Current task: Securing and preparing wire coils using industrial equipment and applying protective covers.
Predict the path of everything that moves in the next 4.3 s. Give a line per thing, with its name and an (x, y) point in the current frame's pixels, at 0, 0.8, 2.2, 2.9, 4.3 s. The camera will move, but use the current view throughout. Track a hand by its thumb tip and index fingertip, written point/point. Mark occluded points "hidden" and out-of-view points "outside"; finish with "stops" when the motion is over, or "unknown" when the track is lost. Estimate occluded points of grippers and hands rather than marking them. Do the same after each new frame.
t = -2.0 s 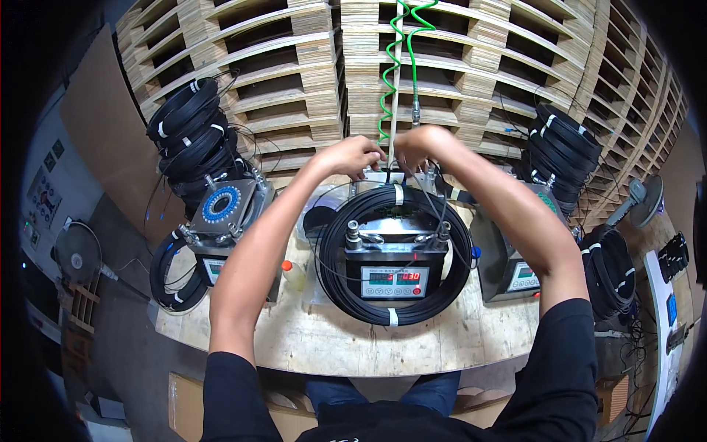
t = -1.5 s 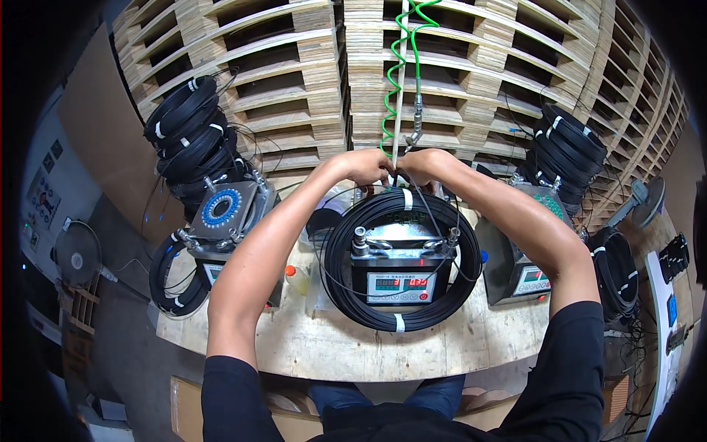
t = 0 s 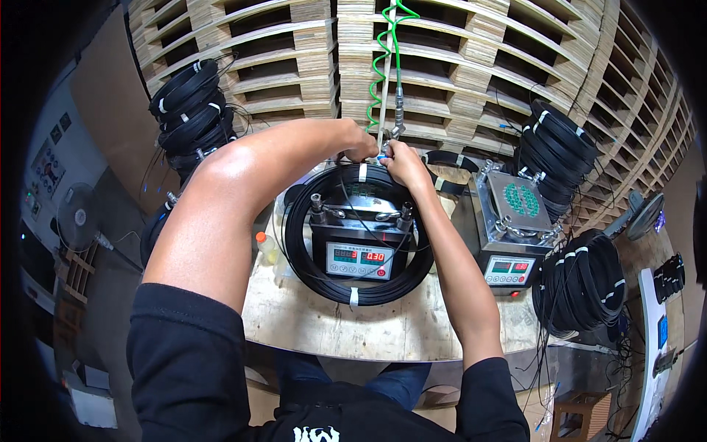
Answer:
black cable coil with white tape: (358, 234) (356, 235) (353, 235) (352, 233) (330, 355)
left hand: (354, 162)/(360, 158) (382, 130)/(378, 127) (360, 162)/(364, 154) (340, 187)/(358, 157) (320, 313)/(322, 295)
right hand: (378, 160)/(390, 157) (379, 161)/(378, 153) (403, 167)/(385, 153) (389, 191)/(385, 162) (353, 312)/(350, 293)

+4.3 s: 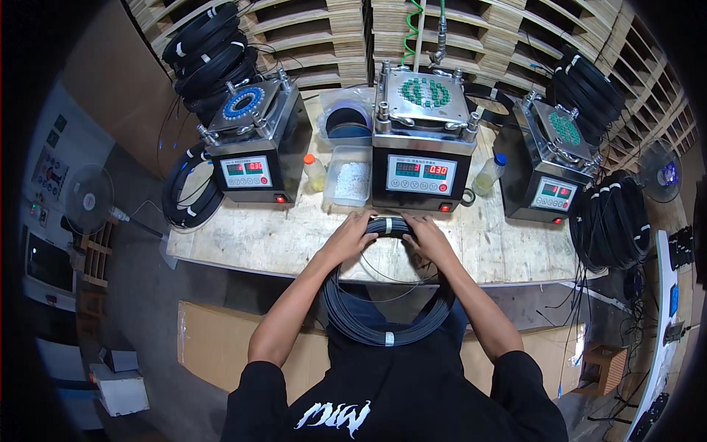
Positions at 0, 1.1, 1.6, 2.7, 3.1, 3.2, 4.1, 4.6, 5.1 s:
square metal fixture plate with green connectors: (425, 95) (425, 99) (425, 49) (387, 49) (391, 50) (380, 53) stops
metal spray gun with green hose: (440, 46) (440, 46) (440, 46) (440, 46) (440, 46) (442, 41) (487, 37) (493, 38) (420, 13)
left hand: (374, 237)/(375, 218) (390, 102)/(382, 99) (393, 82)/(391, 63) (375, 93)/(373, 96) (378, 93)/(369, 107) (374, 96)/(364, 110) (373, 92)/(368, 99) stops
right hand: (407, 235)/(404, 215) (449, 96)/(452, 104) (458, 41)/(461, 49) (427, 61)/(406, 35) (462, 44)/(461, 26) (446, 49)/(448, 38) (469, 79)/(470, 65) (478, 76)/(481, 65) (410, 52)/(410, 40)

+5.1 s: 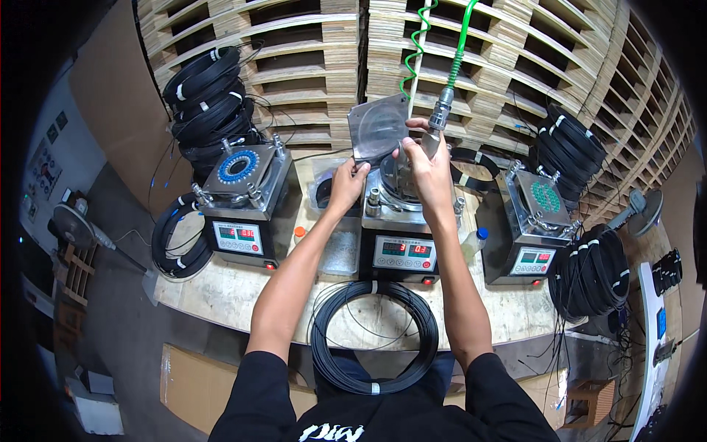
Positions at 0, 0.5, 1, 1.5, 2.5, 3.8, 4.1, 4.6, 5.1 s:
square metal fixture plate with green connectors: (379, 128) (383, 129) (381, 129) (386, 128) (376, 127) (382, 123) (403, 124) (376, 128) (376, 127)
metal spray gun with green hose: (431, 140) (420, 138) (412, 121) (462, 142) (518, 181) (443, 106) (445, 112) stops
plastic bottle with blue cap: (474, 244) (474, 244) (474, 244) (474, 244) (474, 244) (474, 244) (474, 244) (476, 247) (476, 172)
left hand: (371, 166)/(366, 168) (371, 162)/(368, 162) (367, 164)/(361, 166) (371, 163)/(363, 165) (364, 164)/(358, 164) (383, 151)/(374, 138) (390, 148)/(380, 143) (362, 156)/(356, 152) (369, 158)/(358, 166)
right hand: (410, 141)/(411, 126) (412, 139)/(414, 124) (416, 117)/(421, 103) (449, 131)/(453, 123) (485, 177)/(482, 167) (424, 99)/(434, 104) (447, 114)/(452, 110) (468, 255)/(485, 240) (478, 197)/(483, 163)

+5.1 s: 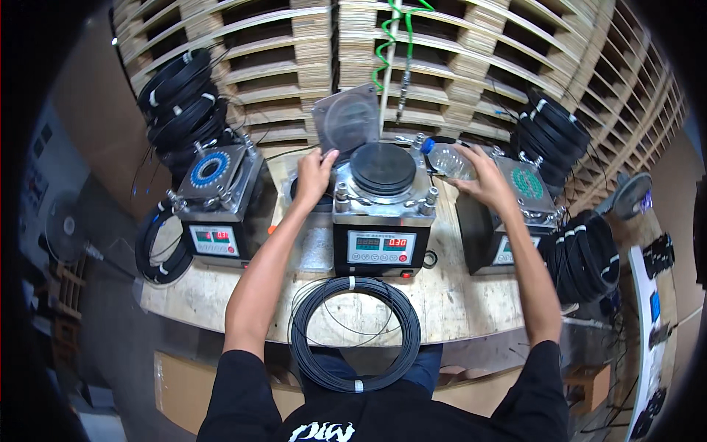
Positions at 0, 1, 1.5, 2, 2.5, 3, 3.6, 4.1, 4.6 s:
square metal fixture plate with green connectors: (346, 119) (351, 119) (349, 120) (351, 120) (344, 118) (347, 119) (370, 128) (388, 151) (390, 161)
plastic bottle with blue cap: (449, 159) (385, 154) (393, 153) (447, 170) (451, 233) stops
left hand: (340, 152)/(330, 160) (342, 150)/(336, 156) (340, 150)/(333, 159) (335, 153)/(328, 160) (332, 151)/(324, 162) (336, 152)/(327, 160) (347, 156)/(346, 147) (353, 160)/(345, 142) (354, 168)/(349, 150)
right hand: (455, 185)/(458, 149) (403, 138)/(395, 135) (420, 151)/(399, 137) (440, 183)/(444, 160) (438, 235)/(457, 221) (413, 104)/(406, 99) (375, 93)/(384, 104) (424, 157)/(425, 141) (425, 169)/(424, 153)

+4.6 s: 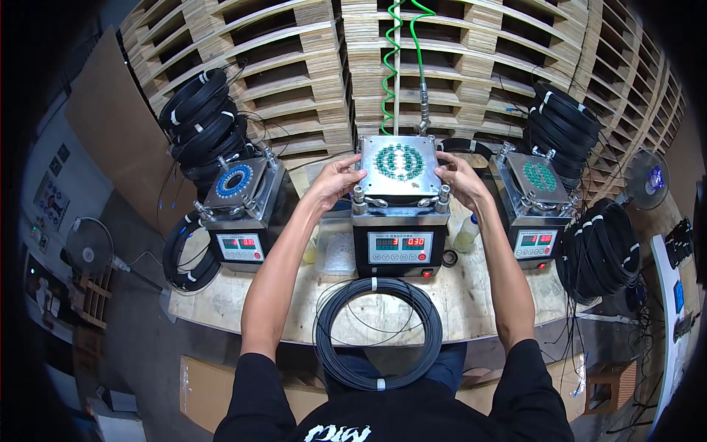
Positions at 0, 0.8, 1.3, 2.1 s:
black cable coil with white tape: (378, 334) (378, 334) (379, 335) (318, 338)
left hand: (365, 174)/(360, 158) (334, 204)/(336, 197) (358, 296)/(347, 282) (284, 303)/(274, 282)
right hand: (433, 170)/(432, 155) (463, 200)/(462, 192) (395, 296)/(407, 279) (338, 290)/(337, 266)

